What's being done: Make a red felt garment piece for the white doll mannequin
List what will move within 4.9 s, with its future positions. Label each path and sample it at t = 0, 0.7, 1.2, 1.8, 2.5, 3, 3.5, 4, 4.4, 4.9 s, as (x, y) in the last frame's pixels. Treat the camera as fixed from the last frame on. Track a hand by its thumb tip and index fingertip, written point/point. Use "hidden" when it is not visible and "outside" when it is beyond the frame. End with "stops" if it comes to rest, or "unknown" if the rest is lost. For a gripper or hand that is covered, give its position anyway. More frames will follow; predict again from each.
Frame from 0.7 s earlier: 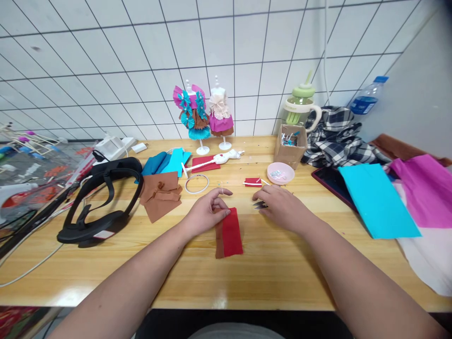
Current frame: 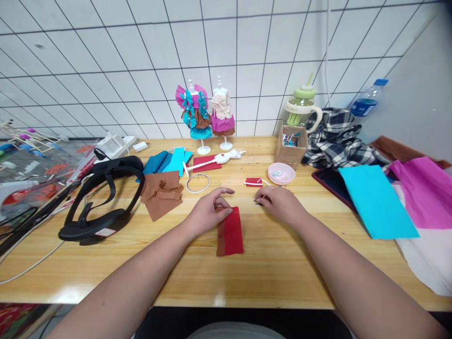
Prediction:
red and brown layered felt piece: (230, 233) (235, 229) (239, 229) (237, 226) (238, 226) (238, 226) (238, 225) (237, 226) (234, 227) (233, 228)
small black thread snips: (260, 202) (280, 201) stops
left hand: (234, 211)/(234, 194) (235, 207)/(235, 191) (237, 206)/(235, 188) (236, 207)/(232, 178) (237, 209)/(235, 182) (231, 206)/(234, 188) (230, 205)/(234, 188) (227, 206)/(236, 190) (226, 206)/(238, 195) (225, 208)/(235, 200)
right hand: (258, 200)/(255, 202) (242, 208)/(240, 208) (241, 205)/(240, 207) (240, 206)/(240, 200) (241, 207)/(237, 202) (244, 206)/(240, 205) (245, 204)/(242, 204) (247, 205)/(242, 205) (246, 207)/(241, 208) (247, 211)/(242, 211)

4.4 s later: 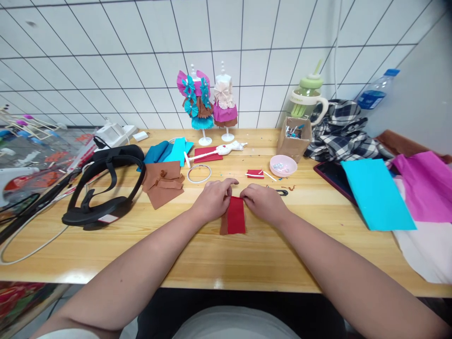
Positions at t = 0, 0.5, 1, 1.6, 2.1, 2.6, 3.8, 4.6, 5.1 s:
red and brown layered felt piece: (234, 217) (233, 217) (232, 219) (248, 178) (236, 194) stops
left hand: (226, 196)/(238, 186) (225, 199)/(235, 191) (226, 198)/(234, 191) (211, 173)/(204, 157) (241, 224)/(245, 184) (232, 206)/(242, 184) (233, 202)/(237, 186) (235, 202)/(241, 182) (234, 200)/(241, 182)
right hand: (246, 197)/(241, 199) (247, 202)/(242, 202) (242, 198)/(241, 199) (258, 183)/(254, 183) (246, 206)/(244, 205) (246, 207)/(244, 204) (245, 201)/(248, 205) (247, 203)/(244, 204) (245, 202)/(243, 200)

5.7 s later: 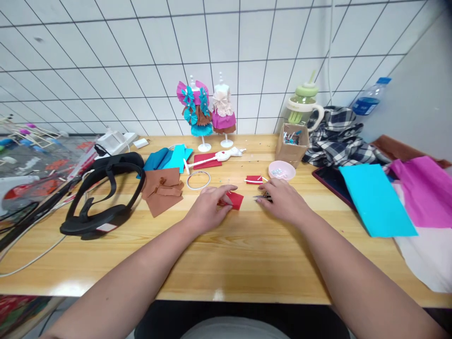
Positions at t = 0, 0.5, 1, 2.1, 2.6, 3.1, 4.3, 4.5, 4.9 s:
red and brown layered felt piece: (234, 201) (237, 209) (238, 214) (239, 215) (239, 214) (239, 213) (239, 217) (240, 218) (241, 213)
small black thread snips: (263, 197) (251, 191) (243, 200) (242, 201) (244, 198) (249, 192) (247, 200) (251, 196) (248, 192)
left hand: (229, 206)/(237, 190) (232, 216)/(240, 204) (233, 223)/(241, 215) (233, 224)/(240, 217) (234, 225)/(240, 218) (232, 217)/(233, 219) (234, 219)/(243, 220) (237, 219)/(250, 214) (235, 216)/(243, 208)
right hand: (258, 199)/(258, 192) (253, 191)/(253, 197) (245, 199)/(246, 205) (243, 201)/(245, 204) (246, 198)/(248, 202) (250, 194)/(251, 194) (236, 208)/(245, 200) (236, 210)/(246, 196) (247, 196)/(245, 194)

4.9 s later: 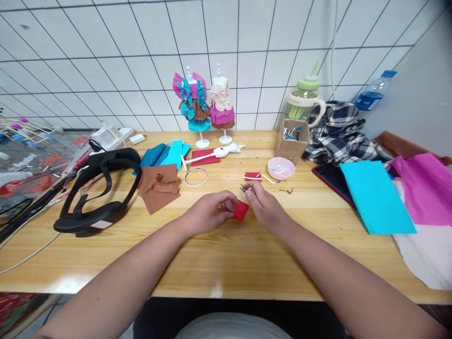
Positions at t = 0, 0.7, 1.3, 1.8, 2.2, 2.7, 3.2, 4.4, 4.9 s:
red and brown layered felt piece: (239, 210) (212, 224) (220, 225) (220, 222) (218, 220) (225, 219) (229, 212) (228, 221) (229, 221)
small black thread snips: (246, 189) (243, 192) (238, 196) (236, 200) (252, 195) (272, 201) hidden hidden hidden
left hand: (233, 213)/(241, 205) (226, 193)/(232, 191) (236, 203)/(236, 198) (233, 200)/(233, 204) (232, 193)/(233, 192) (225, 196)/(226, 170) (225, 196)/(222, 166) (233, 209)/(234, 214) (234, 210)/(236, 216)
right hand: (245, 193)/(244, 191) (243, 197)/(239, 195) (237, 201)/(240, 202) (237, 203)/(238, 205) (251, 199)/(254, 195) (231, 208)/(231, 212) (240, 203)/(241, 204) (237, 211)/(235, 205) (235, 210)/(234, 211)

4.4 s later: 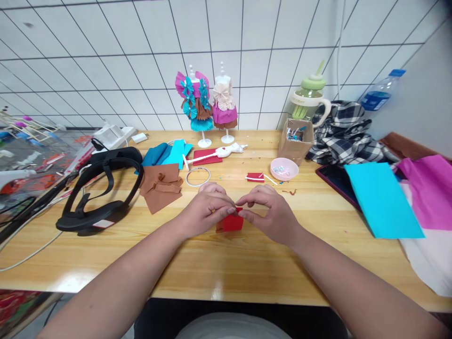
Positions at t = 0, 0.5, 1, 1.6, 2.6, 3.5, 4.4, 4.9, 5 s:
red and brown layered felt piece: (230, 222) (231, 222) (234, 211) (233, 213) (232, 218) (235, 224) (237, 225) stops
left hand: (235, 210)/(237, 215) (237, 211)/(238, 217) (233, 204)/(236, 195) (234, 207)/(236, 187) (236, 212)/(235, 193) (233, 208)/(234, 208) (227, 207)/(231, 211) (229, 215)/(230, 219) (231, 215)/(229, 219)
right hand: (239, 212)/(237, 207) (237, 211)/(236, 212) (244, 204)/(243, 205) (242, 207)/(240, 208) (244, 207)/(240, 203) (243, 208)/(242, 205) (248, 208)/(243, 211) (248, 204)/(243, 205) (245, 206)/(243, 207)

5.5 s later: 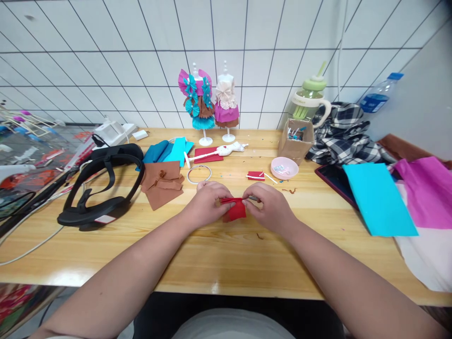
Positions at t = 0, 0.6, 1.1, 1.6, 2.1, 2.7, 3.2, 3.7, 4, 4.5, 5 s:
red and brown layered felt piece: (234, 209) (235, 191) (235, 199) (236, 200) (235, 199) (236, 200) (238, 199) (238, 198) (239, 204) (225, 222) (224, 220)
left hand: (235, 204)/(234, 204) (217, 185)/(227, 181) (237, 213)/(238, 212) (234, 211)/(233, 213) (232, 208)/(228, 210) (232, 208)/(228, 196) (235, 209)/(240, 209) (232, 204)/(235, 208) (238, 206)/(238, 206) (230, 212)/(228, 214) (228, 209)/(228, 211)
right hand: (245, 202)/(243, 198) (242, 202)/(241, 203) (247, 208)/(242, 207) (247, 207)/(246, 209) (247, 204)/(249, 209) (250, 202)/(247, 199) (246, 207)/(242, 208) (248, 205)/(244, 205) (244, 206)/(240, 206) (262, 191)/(259, 191) (263, 198)/(265, 196)

